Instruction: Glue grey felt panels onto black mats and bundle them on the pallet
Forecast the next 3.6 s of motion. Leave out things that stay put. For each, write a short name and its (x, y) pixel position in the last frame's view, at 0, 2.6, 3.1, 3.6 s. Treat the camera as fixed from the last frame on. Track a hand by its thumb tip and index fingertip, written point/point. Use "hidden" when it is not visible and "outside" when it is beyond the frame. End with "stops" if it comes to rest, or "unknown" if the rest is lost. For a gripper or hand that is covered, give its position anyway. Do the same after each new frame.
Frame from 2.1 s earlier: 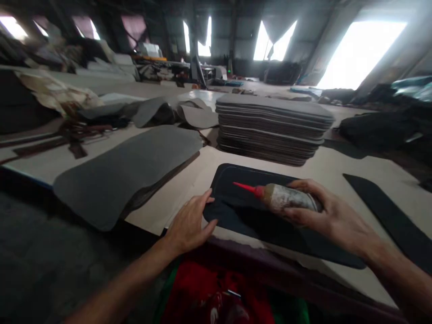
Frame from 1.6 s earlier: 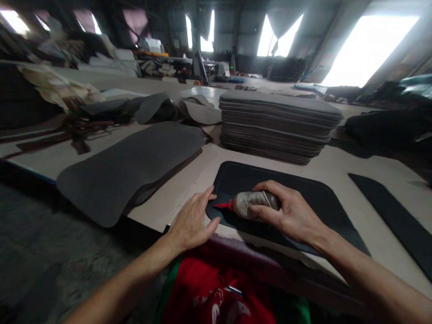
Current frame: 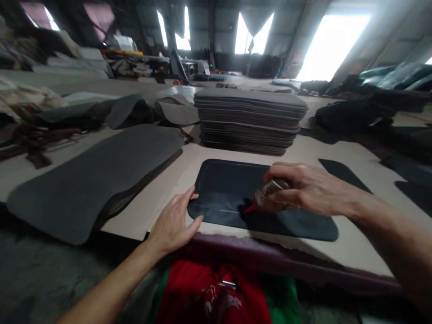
glue bottle with red nozzle: (269, 193) hidden (325, 144) (325, 144)
grey felt panel: (101, 176) (101, 176) (101, 176) (92, 161)

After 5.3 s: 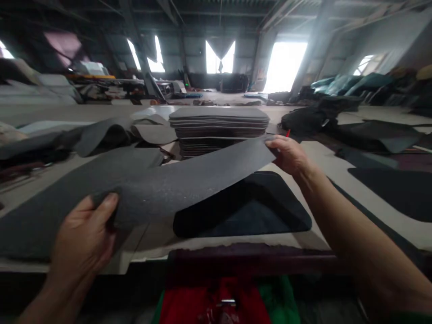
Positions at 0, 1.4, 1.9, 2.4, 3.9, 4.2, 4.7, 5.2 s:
black mat: (243, 209) hidden hidden hidden hidden hidden (243, 243) (228, 115)
grey felt panel: (189, 182) (225, 201) (245, 202) (243, 202) (237, 202) (237, 202) (244, 210) hidden
left hand: (133, 192)/(130, 186) (181, 205)/(175, 210) (176, 207)/(173, 214) (173, 210)/(170, 212) (211, 214)/(208, 196) (208, 239)/(210, 207) (155, 240)/(183, 230) (161, 75)/(162, 85)
right hand: (265, 146)/(267, 143) (302, 208)/(305, 210) unknown

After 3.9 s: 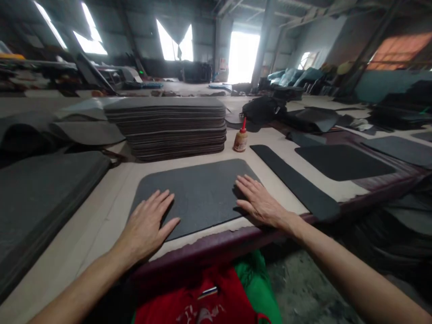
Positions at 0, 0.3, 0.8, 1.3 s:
black mat: hidden hidden (203, 239) (171, 102)
grey felt panel: (199, 196) (199, 196) (201, 205) hidden
left hand: (174, 215)/(171, 196) (173, 242)/(174, 209) (93, 268)/(131, 244) (51, 45)/(65, 63)
right hand: (240, 201)/(238, 183) (241, 230)/(237, 194) unknown

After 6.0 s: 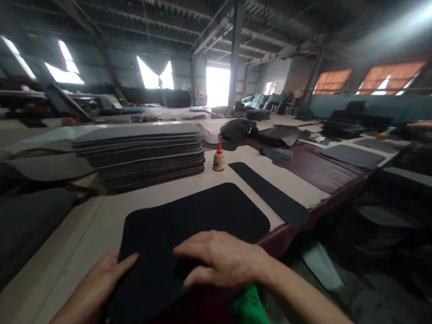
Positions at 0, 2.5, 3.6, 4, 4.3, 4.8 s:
glue bottle with red nozzle: (219, 159) hidden (111, 265) (118, 237) (118, 234) (87, 273)
black mat: (189, 238) (182, 228) stops
left hand: (144, 249)/(144, 240) (208, 258)/(199, 235) stops

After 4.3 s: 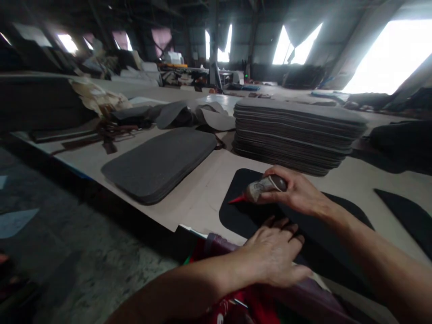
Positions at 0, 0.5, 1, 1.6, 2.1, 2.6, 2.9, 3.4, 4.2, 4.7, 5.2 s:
glue bottle with red nozzle: (263, 188) (255, 205) (261, 175) (285, 166) (386, 199) (327, 183) (269, 163) (283, 163) (368, 196) outside outside
left hand: (317, 273)/(304, 238) (318, 272)/(303, 239) (318, 272)/(304, 237) (315, 272)/(305, 237) (308, 266)/(304, 237) (313, 271)/(305, 239) (313, 271)/(306, 239) (313, 270)/(306, 239) (304, 264)/(303, 237) (303, 263)/(302, 237) (303, 261)/(302, 235)
right hand: (261, 195)/(263, 181) (257, 210)/(256, 196) (260, 181)/(262, 171) (286, 170)/(290, 161) (380, 202)/(398, 197) (327, 186)/(332, 176) (269, 168)/(272, 158) (285, 167)/(288, 157) unknown

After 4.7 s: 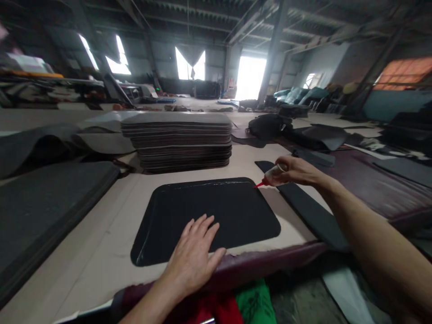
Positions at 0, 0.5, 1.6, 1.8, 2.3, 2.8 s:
glue bottle with red nozzle: (275, 175) (307, 210) (318, 226) (321, 229) (280, 227) (204, 226)
left hand: (222, 250)/(219, 226) (222, 248)/(219, 225) (221, 247)/(218, 226) (222, 246)/(218, 225) (196, 271)/(196, 254) (183, 281)/(183, 269)
right hand: (278, 180)/(279, 172) (306, 220)/(307, 205) unknown

